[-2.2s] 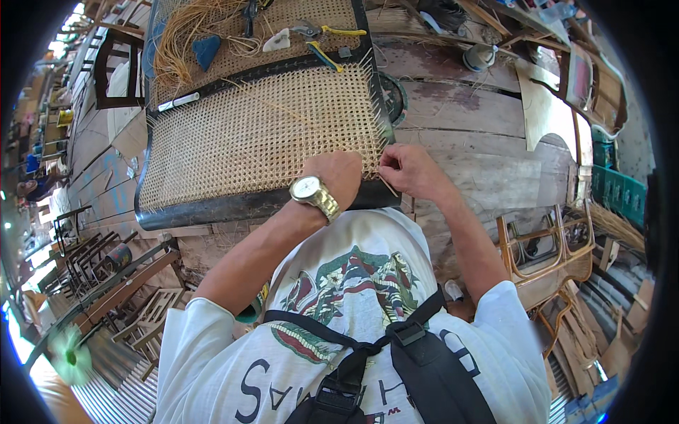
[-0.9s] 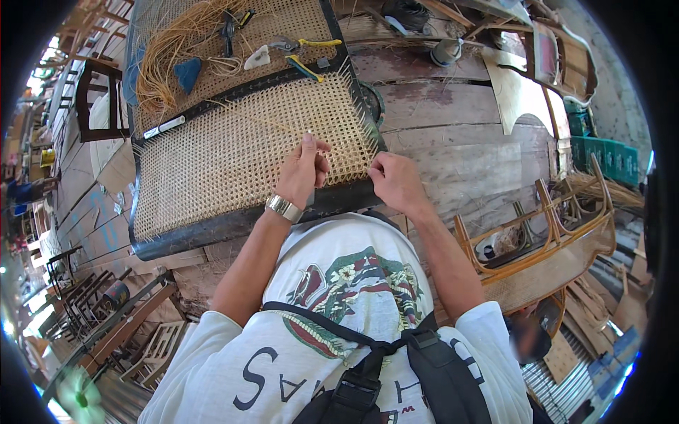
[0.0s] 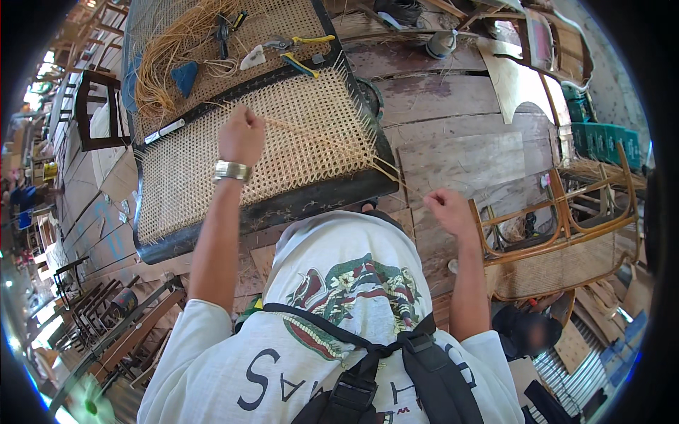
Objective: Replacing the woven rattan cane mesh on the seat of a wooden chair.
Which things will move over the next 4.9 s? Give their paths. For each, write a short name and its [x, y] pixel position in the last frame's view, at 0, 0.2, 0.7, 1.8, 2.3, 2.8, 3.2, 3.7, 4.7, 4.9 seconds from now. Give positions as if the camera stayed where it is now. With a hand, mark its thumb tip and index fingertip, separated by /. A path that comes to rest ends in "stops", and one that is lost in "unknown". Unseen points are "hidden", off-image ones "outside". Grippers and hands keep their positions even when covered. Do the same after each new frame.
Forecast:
flat metal weaving tool: hidden [280, 83] [342, 154] hidden [335, 143] hidden hidden hidden [325, 139] [325, 137]
long thin rattan strand: [329, 143] [337, 145] [364, 154] [322, 136] [352, 148] [362, 149] [349, 147] [349, 149] [380, 172] [389, 177]
left hand: [260, 119]/[255, 122] [306, 104]/[294, 106] [337, 153]/[328, 155] [282, 116]/[257, 125] [332, 141]/[321, 149] [339, 153]/[335, 149] [347, 140]/[332, 165] [355, 152]/[336, 161] [330, 149]/[316, 144] [334, 148]/[311, 147]
right hand: [426, 202]/[427, 200] [386, 138]/[379, 126] [378, 151]/[384, 154] [372, 157]/[373, 158] [368, 149]/[375, 152] [372, 146]/[377, 149] [358, 151]/[366, 152] [364, 158]/[367, 147] [434, 212]/[434, 214] [463, 220]/[464, 224]

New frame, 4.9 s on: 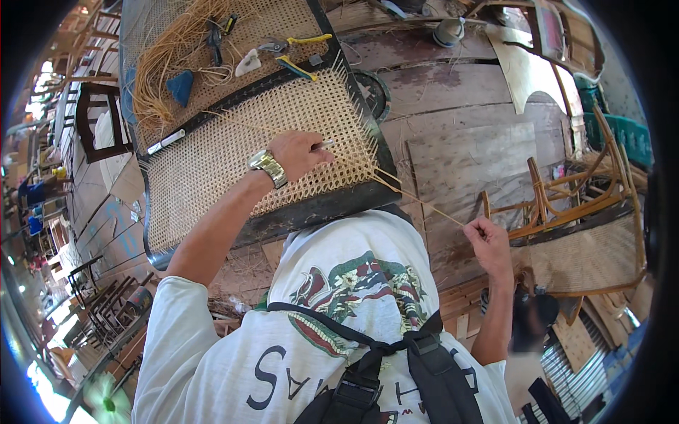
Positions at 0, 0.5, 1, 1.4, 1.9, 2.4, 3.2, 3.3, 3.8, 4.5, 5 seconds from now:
flat metal weaving tool: [324, 145] [209, 108] [213, 114] [211, 116] [196, 111] [188, 105] [183, 104] [181, 103] [181, 106] [181, 111] hidden
long thin rattan strand: [390, 187] [302, 144] [299, 134] [276, 130] [260, 129] [251, 130] [297, 144] [295, 144] [254, 125] [255, 132] [431, 169]
left hand: [333, 157]/[310, 156] [220, 117]/[206, 121] [231, 119]/[220, 125] [227, 120]/[216, 127] [206, 114]/[195, 118] [192, 111]/[186, 112] [193, 111]/[184, 115] [193, 111]/[183, 114] [170, 104]/[159, 110] [190, 113]/[181, 117] [357, 174]/[369, 157]
right hand: [468, 228]/[468, 232] [403, 192]/[407, 197] [481, 196]/[486, 195] [329, 160]/[332, 154] [302, 146]/[302, 143] [303, 142]/[309, 142] [419, 128]/[414, 129] [438, 140]/[433, 141] [318, 142]/[321, 132] [321, 147]/[327, 147] [581, 181]/[573, 174]

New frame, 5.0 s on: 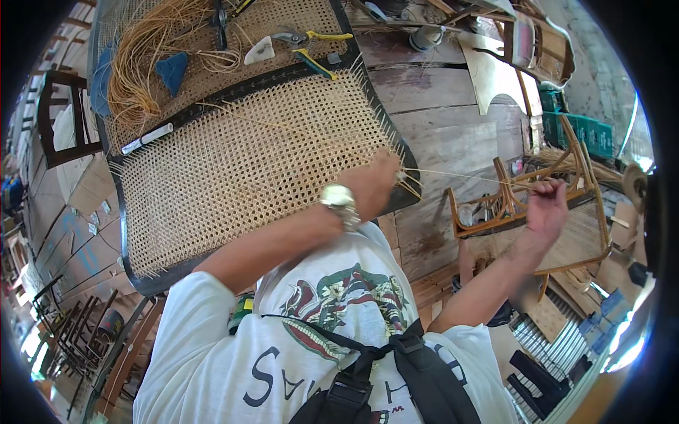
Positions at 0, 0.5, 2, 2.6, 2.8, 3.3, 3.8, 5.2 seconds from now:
long thin rattan strand: [451, 175] [371, 165] [362, 139] [371, 163] [362, 162] [350, 157] [362, 161] [354, 162]
left hand: [383, 178]/[391, 162] [362, 191]/[351, 176] [333, 133]/[319, 142] [352, 161]/[347, 160] [349, 167]/[340, 169] [330, 148]/[304, 143] [341, 145]/[323, 148] [354, 160]/[331, 170]
right hand: [565, 185]/[559, 180] [389, 162]/[390, 158] [374, 144]/[375, 143] [379, 157]/[383, 156] [371, 161]/[376, 160] [376, 169]/[377, 166] [372, 145]/[376, 150] [364, 162]/[365, 158]

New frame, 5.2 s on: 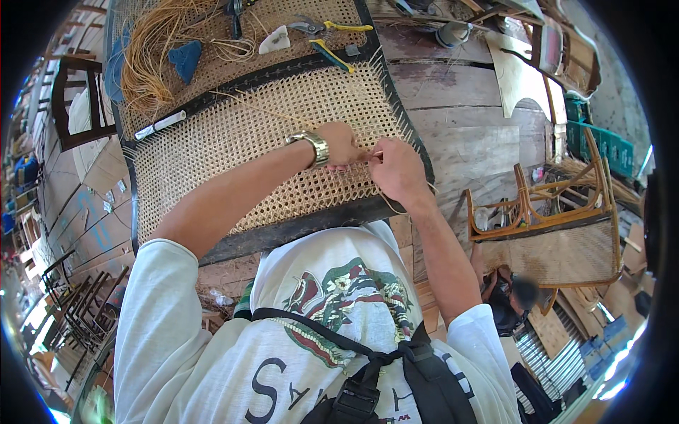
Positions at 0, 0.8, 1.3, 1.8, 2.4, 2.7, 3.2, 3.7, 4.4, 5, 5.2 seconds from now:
flat metal weaving tool: hidden [350, 144] [351, 131] [261, 84] [360, 142] hidden hidden hidden [342, 124] [187, 142] [266, 157]
long thin rattan strand: [367, 158] [382, 190] [394, 172] [356, 122] [383, 155] [358, 146] [363, 162] [391, 204] [451, 226] [374, 316] [374, 316]
left hand: [367, 156]/[343, 164] [347, 150]/[342, 138] [350, 144]/[334, 140] [264, 98]/[256, 85] [368, 156]/[349, 149] [317, 133]/[293, 131] [303, 140]/[272, 127] [344, 145]/[337, 136] [351, 140]/[331, 137] [194, 152]/[182, 163] [225, 156]/[247, 136]
right hand: [377, 159]/[379, 155] [414, 200]/[407, 201] [460, 182]/[452, 188] [391, 171]/[394, 172] [392, 172]/[393, 167] [390, 174]/[393, 169] [427, 189]/[431, 184] [417, 186]/[417, 190] [409, 186]/[414, 187] [461, 165]/[457, 172] [429, 157]/[427, 123]

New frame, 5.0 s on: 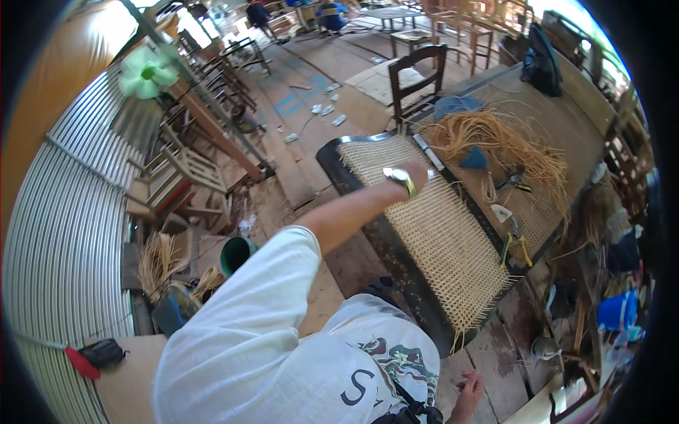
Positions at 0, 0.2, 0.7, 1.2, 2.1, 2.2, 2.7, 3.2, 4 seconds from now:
flat metal weaving tool: [431, 174] [451, 224] [479, 284] [497, 339] [477, 330] [475, 329] [501, 335] [386, 221] [440, 193]
long thin rattan strand: [451, 265] [451, 265] [451, 265] [451, 265] [483, 277] [480, 279] [468, 250] stops
left hand: [426, 180]/[415, 172] [450, 198]/[459, 209] [479, 328]/[473, 331] [460, 269]/[469, 262] [462, 288]/[458, 277] [462, 285]/[458, 277] [398, 127]/[401, 120] [391, 209]/[397, 221] [434, 189]/[439, 184]
right hand: [474, 370]/[465, 373] [480, 330]/[498, 318] [497, 331]/[495, 329] [502, 331]/[499, 324] [474, 315]/[467, 317] [474, 315]/[467, 315] [493, 335]/[487, 335] [464, 284]/[461, 285] [520, 314]/[519, 315]

